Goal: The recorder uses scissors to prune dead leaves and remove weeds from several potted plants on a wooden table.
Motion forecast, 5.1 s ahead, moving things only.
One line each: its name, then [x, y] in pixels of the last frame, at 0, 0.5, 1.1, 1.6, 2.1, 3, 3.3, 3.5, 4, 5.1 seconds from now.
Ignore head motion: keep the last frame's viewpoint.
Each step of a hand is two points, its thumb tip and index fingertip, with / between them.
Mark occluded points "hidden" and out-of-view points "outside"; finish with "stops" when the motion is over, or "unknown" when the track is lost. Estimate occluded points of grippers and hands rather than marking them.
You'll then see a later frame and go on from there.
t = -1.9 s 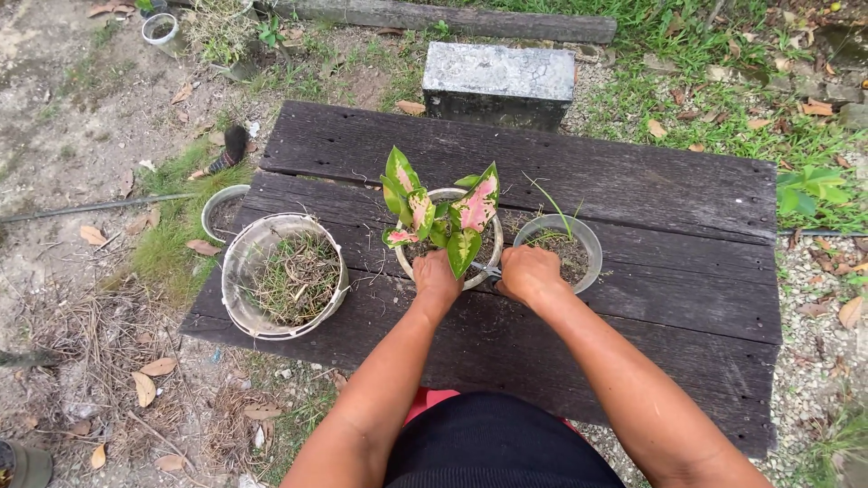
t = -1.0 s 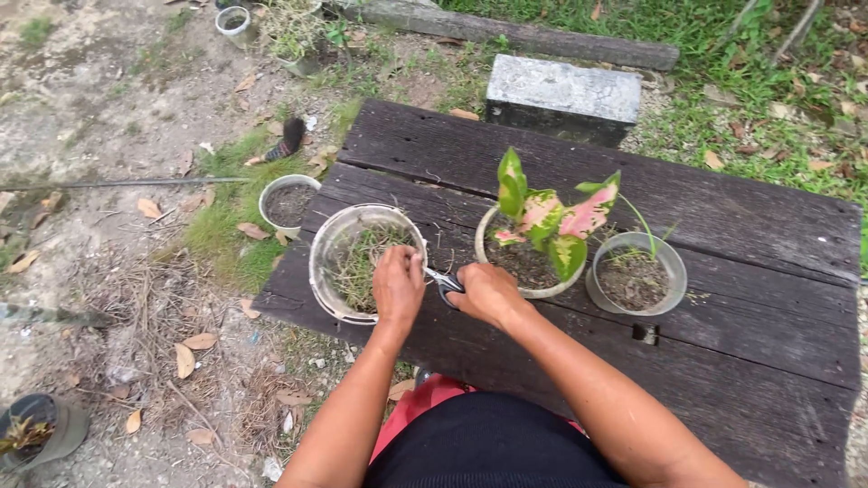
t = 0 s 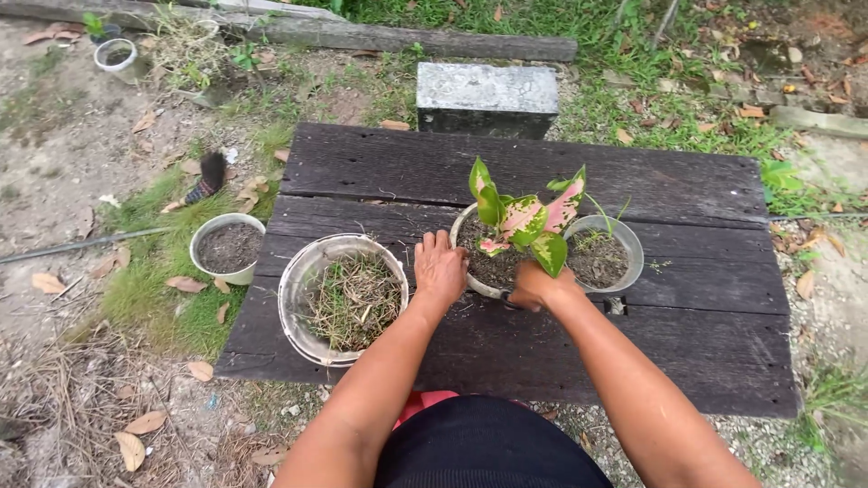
metal scissors with dark handles: [505, 296] [495, 289] [519, 290] [523, 286] [512, 293] [521, 286] [524, 287] [514, 286] [531, 287] [553, 278]
left hand: [466, 262]/[466, 253] [470, 267]/[466, 262] [473, 270]/[468, 261] [466, 265]/[461, 255] [475, 269]/[470, 261] [480, 269]/[477, 250] [480, 273]/[474, 263] [481, 277]/[473, 262] [476, 271]/[473, 267] [517, 275]/[509, 277]
right hand: [515, 303]/[536, 303] [499, 297]/[518, 294] [534, 287]/[532, 277] [529, 294]/[541, 285] [515, 299]/[528, 289] [527, 294]/[534, 278] [533, 286]/[534, 274] [519, 288]/[520, 274] [545, 279]/[545, 272] [569, 286]/[570, 277]

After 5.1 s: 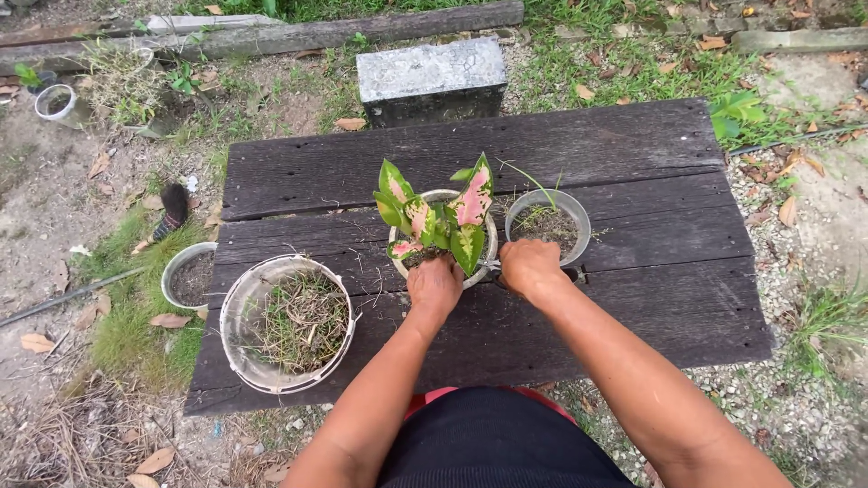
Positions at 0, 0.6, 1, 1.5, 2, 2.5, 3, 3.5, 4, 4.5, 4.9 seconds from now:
metal scissors with dark handles: [494, 266] [485, 267] [485, 266] [479, 262] [490, 260] [487, 259] [478, 259] [467, 281] [359, 328] [344, 329] [370, 319]
left hand: [458, 269]/[452, 272] [449, 269]/[444, 265] [447, 275]/[442, 263] [450, 272]/[442, 260] [450, 262]/[449, 261] [439, 270]/[439, 250] [438, 272]/[432, 258] [434, 268]/[429, 265] [305, 308]/[301, 304] [336, 317]/[336, 317] [312, 303]/[310, 312]
right hand: [509, 272]/[512, 262] [503, 262]/[504, 253] [505, 266]/[502, 264] [502, 260]/[501, 251] [514, 256]/[511, 250] [509, 256]/[507, 247] [496, 265]/[498, 255] [476, 299]/[492, 272] [368, 350]/[386, 325] [361, 347]/[354, 317] [387, 341]/[393, 311]

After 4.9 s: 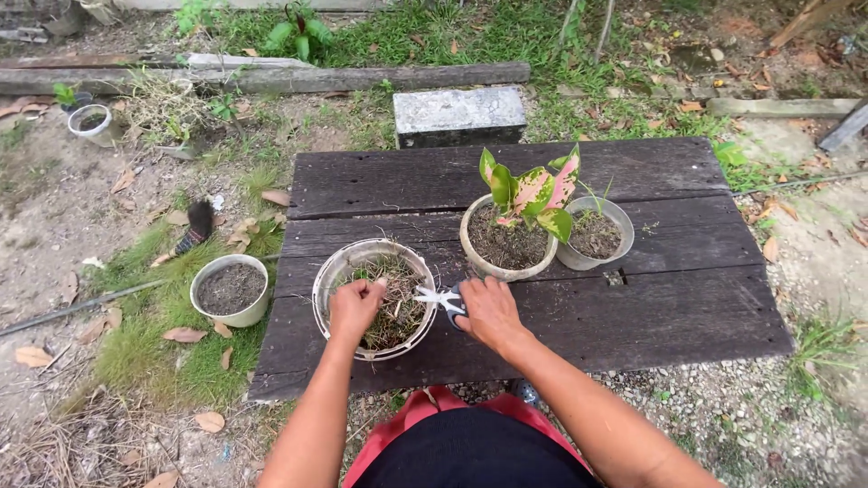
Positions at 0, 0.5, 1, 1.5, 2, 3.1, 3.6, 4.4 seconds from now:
metal scissors with dark handles: [443, 300] [516, 281] [541, 268] [549, 260] [544, 254] [549, 244] [541, 260] [537, 250]
left hand: [386, 285]/[381, 297] [469, 276]/[466, 268] [507, 281]/[501, 273] [543, 264]/[535, 260] [508, 257]/[503, 256] [502, 256]/[497, 263] stops
right hand: [459, 321]/[465, 292] [510, 299]/[533, 301] [534, 268]/[548, 290] [543, 258]/[563, 278] [542, 259]/[568, 267] [559, 252]/[563, 236] [549, 262]/[550, 243] [554, 242]/[549, 238]

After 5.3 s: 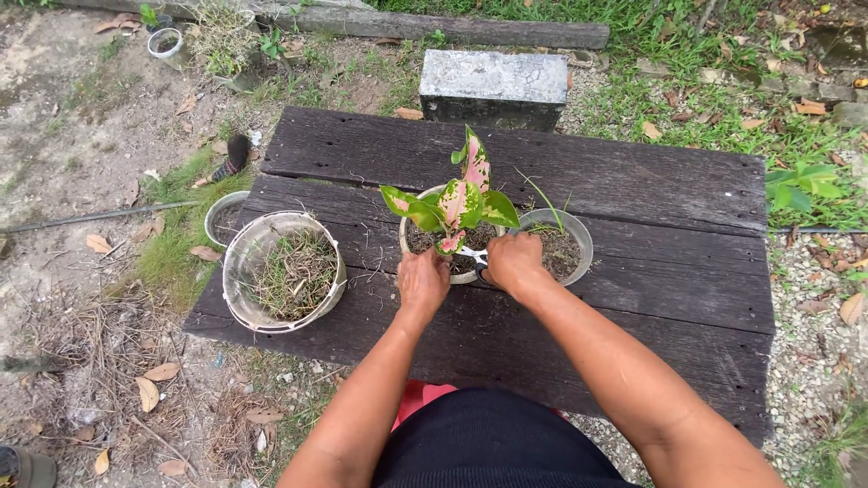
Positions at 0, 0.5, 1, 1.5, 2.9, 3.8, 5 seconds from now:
metal scissors with dark handles: [479, 258] [485, 259] [487, 254] [485, 235] [480, 279] [354, 261] [467, 281]
white pot with pink-and-green leafy plant: [450, 235] [449, 236] [450, 234] [453, 230] [445, 237] [423, 241] [437, 236]
left hand: [442, 265]/[443, 261] [459, 259]/[442, 260] [451, 257]/[437, 256] [452, 256]/[443, 256] [441, 263]/[439, 259] [297, 256]/[290, 253] [445, 272]/[440, 270]
right hand: [484, 276]/[503, 246] [493, 276]/[509, 249] [497, 269]/[510, 247] [502, 241]/[505, 235] [484, 298]/[500, 275] [355, 281]/[373, 274] [465, 299]/[486, 289]

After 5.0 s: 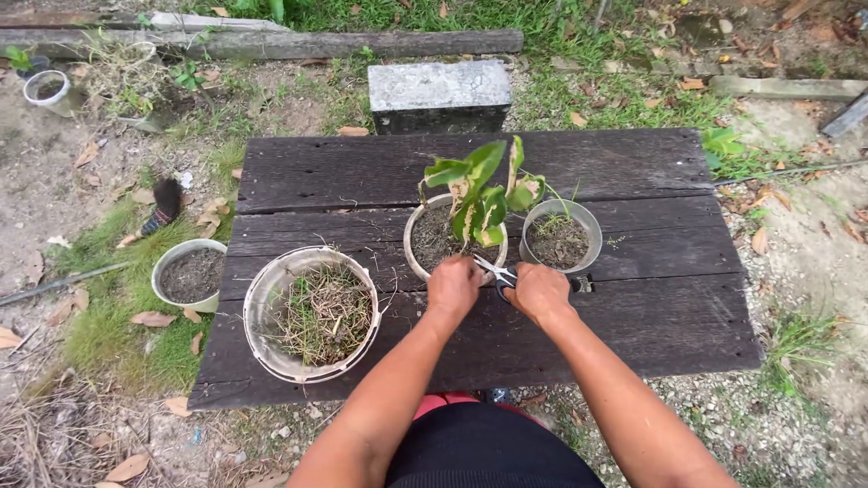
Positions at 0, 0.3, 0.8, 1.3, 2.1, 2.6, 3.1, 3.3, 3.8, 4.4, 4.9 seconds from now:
metal scissors with dark handles: [500, 275] [485, 277] [483, 275] [483, 277] [487, 278] [487, 280] [480, 278] [478, 276] [483, 281] [466, 279] [382, 307]
left hand: [478, 272]/[471, 271] [456, 273]/[441, 258] [446, 259]/[442, 243] [434, 248]/[431, 248] [443, 250]/[451, 244] [444, 255]/[443, 250] [444, 258]/[443, 255] [442, 258]/[439, 254] [451, 270]/[446, 263] [437, 266]/[434, 264] [340, 297]/[337, 296]
right hand: [505, 292]/[520, 279] [491, 295]/[509, 276] [491, 292]/[506, 276] [489, 294]/[505, 281] [491, 295]/[507, 283] [492, 296]/[508, 284] [485, 297]/[503, 269] [483, 295]/[502, 271] [487, 301]/[508, 272] [472, 295]/[488, 283] [393, 323]/[408, 308]

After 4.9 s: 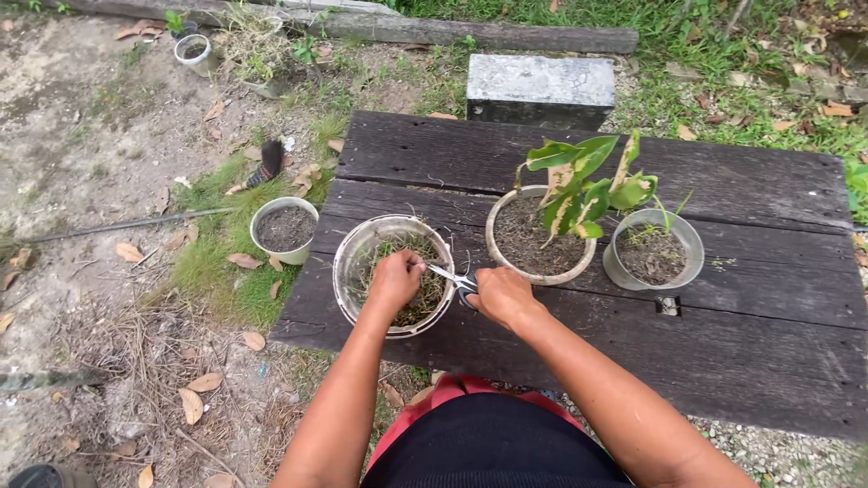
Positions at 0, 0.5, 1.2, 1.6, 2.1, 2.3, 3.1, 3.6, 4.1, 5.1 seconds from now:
metal scissors with dark handles: [460, 282] [453, 288] [543, 281] [547, 273] [568, 275] [567, 275] [568, 268] [564, 269] [563, 272] [569, 285]
left hand: [422, 264]/[419, 263] [409, 268]/[410, 265] [509, 273]/[509, 262] [508, 275]/[506, 265] [538, 271]/[530, 266] [530, 266]/[529, 254] [520, 254]/[518, 250] [528, 249]/[528, 245] [529, 252]/[526, 249] [532, 268]/[531, 266]
right hand: [468, 299]/[484, 288] [460, 305]/[475, 290] [539, 299]/[564, 299] [550, 292]/[574, 282] [569, 298]/[598, 269] [574, 295]/[594, 272] [577, 285]/[591, 266] [569, 285]/[585, 267] [566, 289]/[586, 268] [578, 304]/[594, 277]

